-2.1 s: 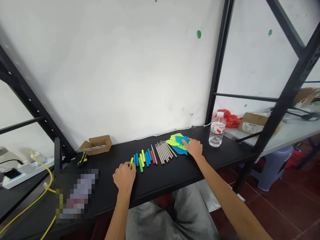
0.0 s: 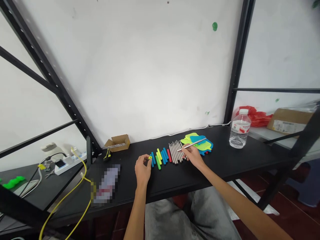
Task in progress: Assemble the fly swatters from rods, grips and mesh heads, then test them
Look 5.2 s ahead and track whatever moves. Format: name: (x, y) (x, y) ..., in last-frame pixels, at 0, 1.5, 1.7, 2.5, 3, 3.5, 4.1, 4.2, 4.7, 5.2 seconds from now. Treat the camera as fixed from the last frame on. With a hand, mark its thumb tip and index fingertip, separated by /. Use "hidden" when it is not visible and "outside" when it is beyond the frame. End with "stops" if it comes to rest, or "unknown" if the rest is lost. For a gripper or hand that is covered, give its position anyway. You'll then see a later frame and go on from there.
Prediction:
neon yellow grip: (149, 159) (157, 158) (154, 156) (153, 157) stops
metal rod: (191, 145) (174, 154) (169, 152) (167, 154) stops
left hand: (150, 159)/(150, 157) (155, 160)/(159, 157) (151, 158)/(154, 156) stops
right hand: (183, 148)/(183, 149) (172, 156)/(169, 154) (178, 149)/(176, 149) (176, 152)/(176, 158) (174, 154)/(176, 163) (175, 152)/(173, 154) (176, 153)/(178, 161) (176, 153)/(180, 162) (201, 142)/(204, 139) (210, 146)/(211, 143)

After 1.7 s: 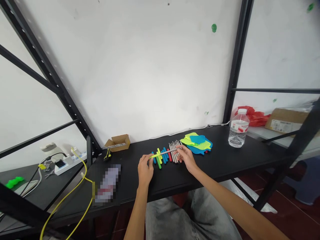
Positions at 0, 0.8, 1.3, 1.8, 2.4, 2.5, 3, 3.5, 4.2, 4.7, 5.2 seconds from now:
neon yellow mesh head: (203, 145) (203, 145) (203, 145) (203, 145) (203, 145) (203, 145) (202, 144) (202, 146) (210, 142) (191, 141) (189, 145)
right hand: (178, 149)/(177, 148) (177, 151)/(177, 157) (174, 153)/(177, 162) (175, 152)/(174, 154) (176, 153)/(179, 161) (176, 152)/(181, 161) (201, 141)/(204, 138) (209, 145)/(210, 142) (216, 144)/(220, 146) (186, 149)/(184, 149) (185, 153)/(183, 158)

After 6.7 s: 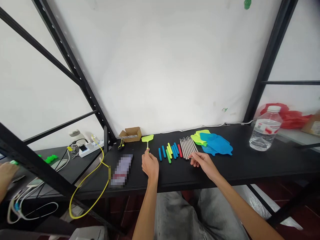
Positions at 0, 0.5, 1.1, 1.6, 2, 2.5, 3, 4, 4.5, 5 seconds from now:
blue grip: (160, 154) (160, 154) (163, 149) (161, 150) (176, 154) (180, 155) (164, 145) (170, 150) (175, 152) (175, 152)
metal rod: hidden hidden (194, 146) (194, 146) (206, 149) (202, 151) (167, 130) (178, 141) (187, 146) (187, 146)
blue mesh head: (210, 138) (210, 138) (210, 138) (210, 138) (210, 138) (210, 138) (210, 138) (225, 134) (208, 127) (209, 129)
left hand: (150, 154)/(149, 149) (160, 154)/(158, 154) (160, 153)/(160, 153) (161, 152)/(160, 152) (171, 156)/(173, 155) (174, 157)/(176, 156) (161, 150)/(163, 149) (167, 153)/(169, 152) (169, 156)/(173, 154) (169, 157)/(173, 155)
right hand: (193, 153)/(189, 159) (193, 153)/(189, 158) (200, 148)/(200, 151) (197, 153)/(204, 157) (192, 152)/(189, 152) (190, 155)/(187, 154) (195, 151)/(191, 148) (227, 137)/(229, 140) (205, 132)/(206, 136) (207, 133)/(207, 136)

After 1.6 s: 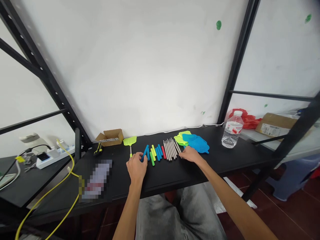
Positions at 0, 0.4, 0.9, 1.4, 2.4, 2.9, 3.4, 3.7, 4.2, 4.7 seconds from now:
blue grip: (144, 154) (159, 157) (163, 158) (147, 149) (153, 153) (158, 155) (158, 156) (158, 156) (157, 159) (139, 156)
metal rod: (178, 147) (187, 150) (184, 152) (151, 132) (162, 143) (170, 148) (170, 148) (170, 148) (167, 148) (138, 145)
blue mesh head: (190, 138) (190, 138) (190, 138) (190, 138) (203, 136) (189, 129) (190, 131) (191, 130) (181, 128) (136, 131)
left hand: (144, 156)/(144, 155) (155, 159)/(157, 158) (157, 161)/(160, 159) (144, 154)/(146, 153) (151, 157)/(153, 155) (153, 159)/(157, 158) (153, 160)/(157, 158) (154, 161)/(158, 159) (156, 162)/(158, 160) (141, 157)/(138, 152)
right hand: (180, 155)/(186, 158) (175, 153)/(173, 153) (173, 157)/(170, 156) (178, 152)/(174, 149) (205, 138)/(207, 141) (186, 134)/(188, 138) (188, 135)/(188, 138) (188, 136)/(188, 136) (176, 136)/(177, 141) (171, 158)/(169, 159)

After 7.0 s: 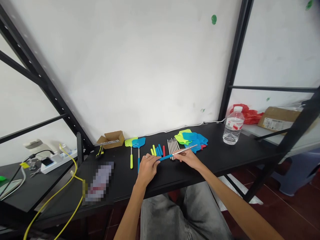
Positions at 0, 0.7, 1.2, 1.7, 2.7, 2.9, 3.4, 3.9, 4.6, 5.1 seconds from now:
blue grip: (165, 158) (147, 148) (141, 149) (149, 150) (153, 152) (153, 153) (152, 155) (152, 153) (144, 155) (144, 157)
metal rod: (185, 150) (152, 131) (140, 131) (156, 133) (165, 136) (165, 137) (162, 139) (159, 137) (149, 147) (146, 148)
blue mesh head: (190, 137) (190, 136) (192, 135) (200, 123) (179, 113) (180, 112) (172, 115) (169, 115) (156, 138) (149, 138)
left hand: (159, 160)/(162, 158) (145, 154)/(147, 152) (143, 155)/(144, 152) (147, 157)/(149, 153) (150, 158)/(154, 155) (150, 159)/(154, 156) (151, 160)/(154, 158) (151, 158)/(153, 156) (142, 157)/(143, 160) (144, 158)/(143, 161)
right hand: (175, 155)/(173, 155) (196, 134)/(198, 133) (192, 135)/(198, 133) (197, 126)/(200, 128) (176, 119)/(174, 120) (174, 121)/(174, 120) (166, 126)/(167, 127) (160, 140)/(159, 142) (168, 162)/(166, 164) (169, 161)/(167, 165)

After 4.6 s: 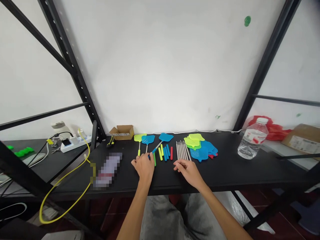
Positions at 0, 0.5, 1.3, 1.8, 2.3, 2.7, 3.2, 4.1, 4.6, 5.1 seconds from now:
blue mesh head: (166, 137) (158, 136) stops
green grip: (154, 159) (154, 159) (158, 153) (164, 152) (172, 159) (174, 161) (165, 153) stops
metal rod: hidden (189, 151) (189, 149) (197, 145) (196, 155) (189, 159) (175, 142) (175, 142) (179, 144) (179, 146)
green mesh head: (195, 146) (195, 146) (195, 146) (195, 146) (195, 146) (195, 146) (195, 146) (198, 138) (200, 131) (198, 132)
left hand: (151, 154)/(151, 157) (153, 155)/(151, 158) (157, 156)/(155, 158) (163, 156)/(161, 158) (169, 161)/(168, 162) (169, 162)/(172, 160) (162, 156)/(165, 154) (162, 156)/(164, 154) (163, 157)/(166, 156) (164, 157)/(166, 156)
right hand: (177, 163)/(174, 165) (178, 163)/(174, 166) (191, 156)/(192, 155) (194, 147)/(189, 151) (186, 155)/(182, 156) (172, 167)/(170, 162) (195, 147)/(204, 140) unknown

